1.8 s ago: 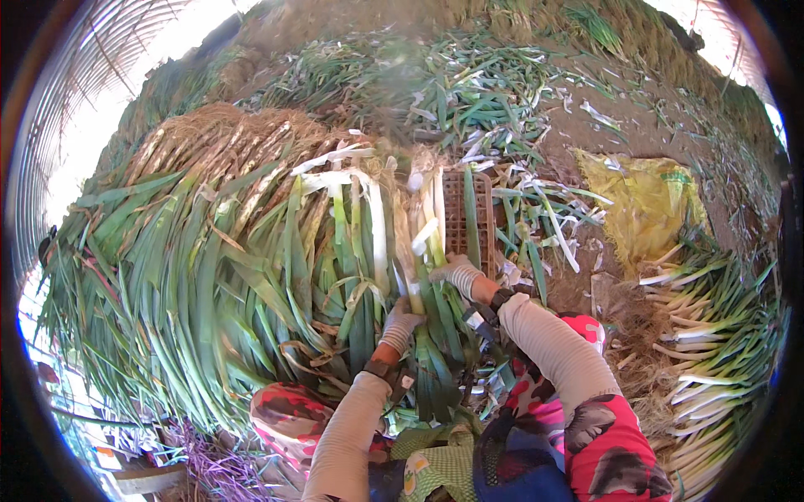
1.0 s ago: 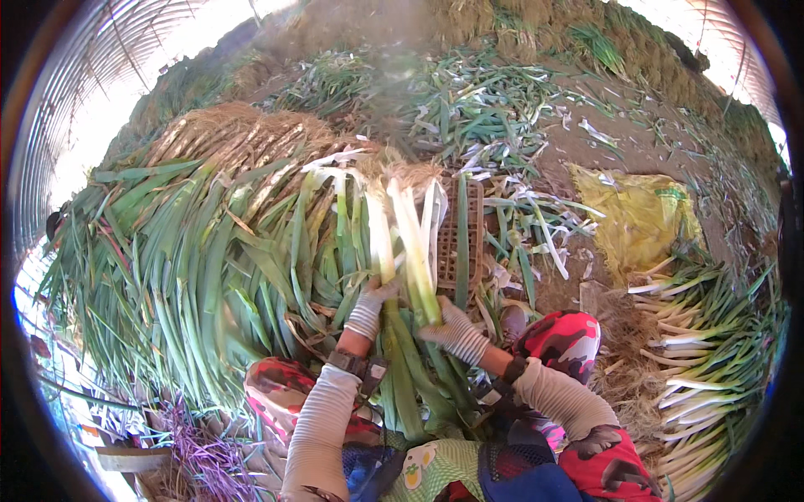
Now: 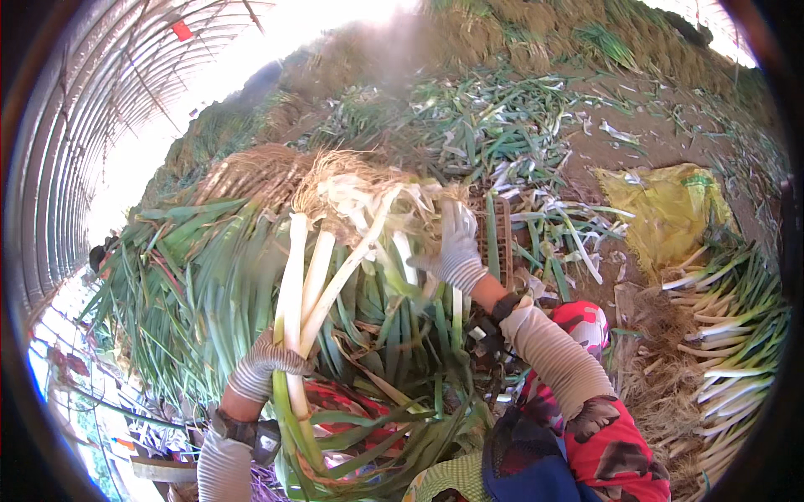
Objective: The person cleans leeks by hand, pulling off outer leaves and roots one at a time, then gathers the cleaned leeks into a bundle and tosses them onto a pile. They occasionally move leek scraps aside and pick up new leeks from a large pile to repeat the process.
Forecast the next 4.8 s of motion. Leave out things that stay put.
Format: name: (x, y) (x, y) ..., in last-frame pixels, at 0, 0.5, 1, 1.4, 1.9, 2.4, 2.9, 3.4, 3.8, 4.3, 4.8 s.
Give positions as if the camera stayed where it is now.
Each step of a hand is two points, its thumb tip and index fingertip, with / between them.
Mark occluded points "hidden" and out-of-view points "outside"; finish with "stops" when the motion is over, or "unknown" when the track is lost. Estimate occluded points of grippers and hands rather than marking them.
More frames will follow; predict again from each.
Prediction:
bunch of three leeks: (295, 339) (299, 362) (325, 361) (296, 436) (343, 374) (360, 378) (386, 380) (315, 385) (281, 346) (327, 341) (242, 275)
clump of peeled leek skins: (404, 216) (384, 196) (425, 186) (497, 185) (498, 76) hidden hidden hidden hidden hidden hidden
left hand: (310, 361)/(310, 332) (307, 406)/(319, 355) (341, 412)/(339, 359) (318, 472)/(311, 426) (353, 419)/(340, 368) (373, 418)/(357, 351) (383, 426)/(369, 354) (328, 422)/(328, 368) (298, 383)/(299, 330) (322, 381)/(343, 324) (234, 282)/(255, 235)
right hand: (415, 260)/(446, 195) (384, 259)/(396, 198) (455, 170)/(454, 156) (509, 162)/(518, 161) (497, 94)/(513, 60) (504, 156)/(506, 145) (436, 211)/(440, 193) (472, 209)/(467, 167) (555, 173)/(552, 130) (357, 248)/(326, 247) (332, 360)/(296, 295)

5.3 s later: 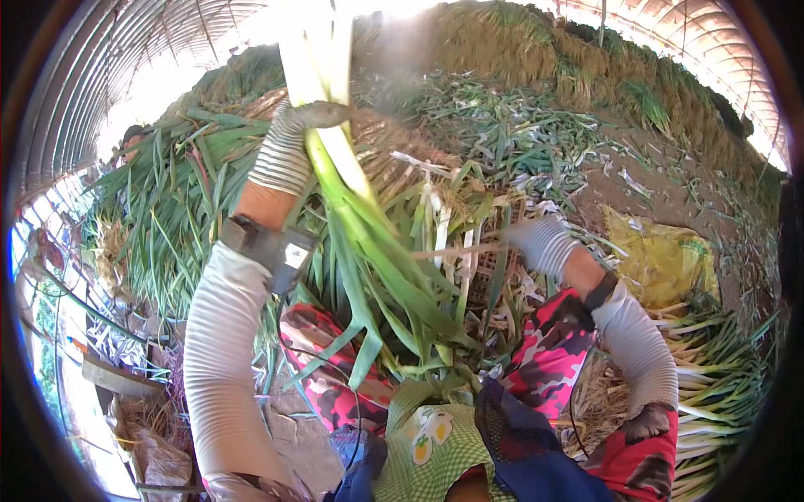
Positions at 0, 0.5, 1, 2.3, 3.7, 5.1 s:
bunch of three leeks: (327, 125) (284, 138) (452, 188) hidden hidden hidden
thick leek: hidden hidden hidden hidden (536, 238) (555, 223)
slender leek: hidden hidden hidden hidden (441, 270) (406, 237)
left hand: (347, 108)/(353, 102) (277, 124)/(313, 69) (412, 235)/(421, 219) (445, 286)/(449, 279) (439, 301)/(436, 299) (421, 253)/(424, 258)
right hand: (533, 241)/(523, 229) (481, 228)/(454, 190) (479, 155)/(461, 141) (661, 366)/(668, 365) (525, 229)/(526, 232) (541, 211)/(542, 210)

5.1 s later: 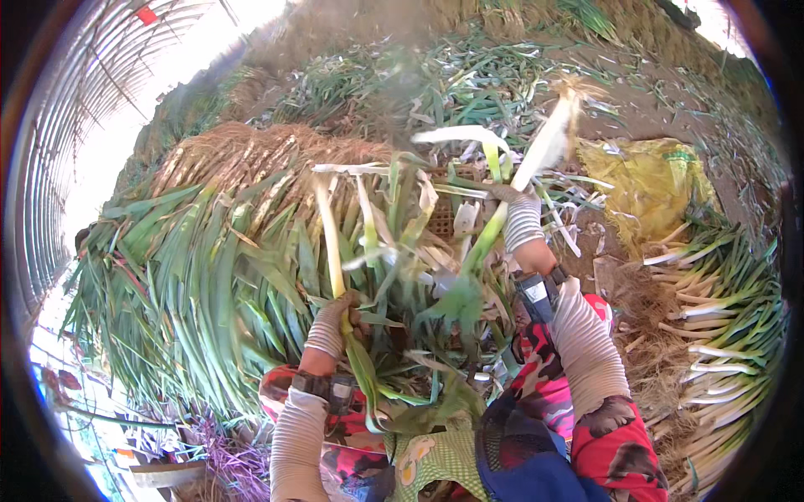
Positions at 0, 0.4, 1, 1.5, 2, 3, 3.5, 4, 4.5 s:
thick leek: (509, 201) (429, 240) (430, 323) (421, 314) (388, 313) (563, 192) hidden hidden hidden
slender leek: (337, 279) (380, 251) (421, 322) (407, 303) (374, 284) (549, 170) hidden hidden hidden
left hand: (359, 291)/(366, 294) (396, 285)/(395, 272) (421, 363)/(415, 340) (424, 346)/(411, 329) (380, 333)/(385, 303) (342, 258)/(354, 225) (362, 324)/(362, 319) (391, 285)/(367, 264) (408, 255)/(379, 240)
right hand: (485, 192)/(488, 189) (415, 254)/(414, 242) (498, 137)/(487, 144) (458, 204)/(466, 148) (557, 82)/(546, 69) (613, 168)/(604, 149) (714, 382)/(720, 381) (474, 257)/(496, 226) (418, 245)/(453, 215)

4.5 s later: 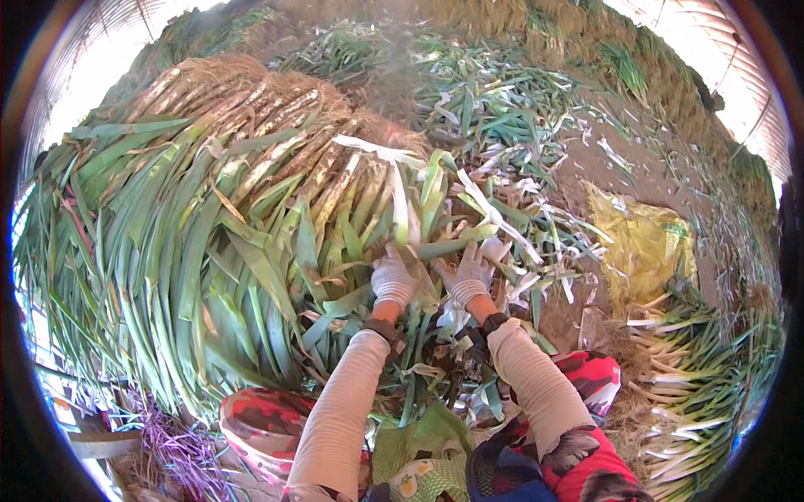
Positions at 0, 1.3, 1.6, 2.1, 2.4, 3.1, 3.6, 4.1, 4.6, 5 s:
handful of leek leaf scraps: hidden (450, 341) (446, 351) (466, 347) (471, 333) (577, 202) hidden hidden hidden hidden
metal shears with cord: hidden hidden hidden hidden hidden hidden hidden (534, 329) (516, 283) (505, 265)
left hand: (417, 266)/(387, 241) (387, 382)/(361, 376) (396, 375)/(381, 380) (459, 365)/(446, 365) (468, 363)/(458, 358) (443, 389)/(425, 365) (475, 416)/(462, 397) (497, 393)/(496, 373) (467, 414)/(477, 368) (450, 374)/(447, 329)
right hand: (432, 259)/(476, 235) (460, 325)/(466, 331) (485, 328)/(504, 319) (459, 350)/(461, 348) (475, 349)/(466, 341) (587, 145)/(591, 119) (600, 285)/(595, 265) (590, 354)/(591, 329) (508, 338)/(509, 303) (496, 314)/(518, 281)

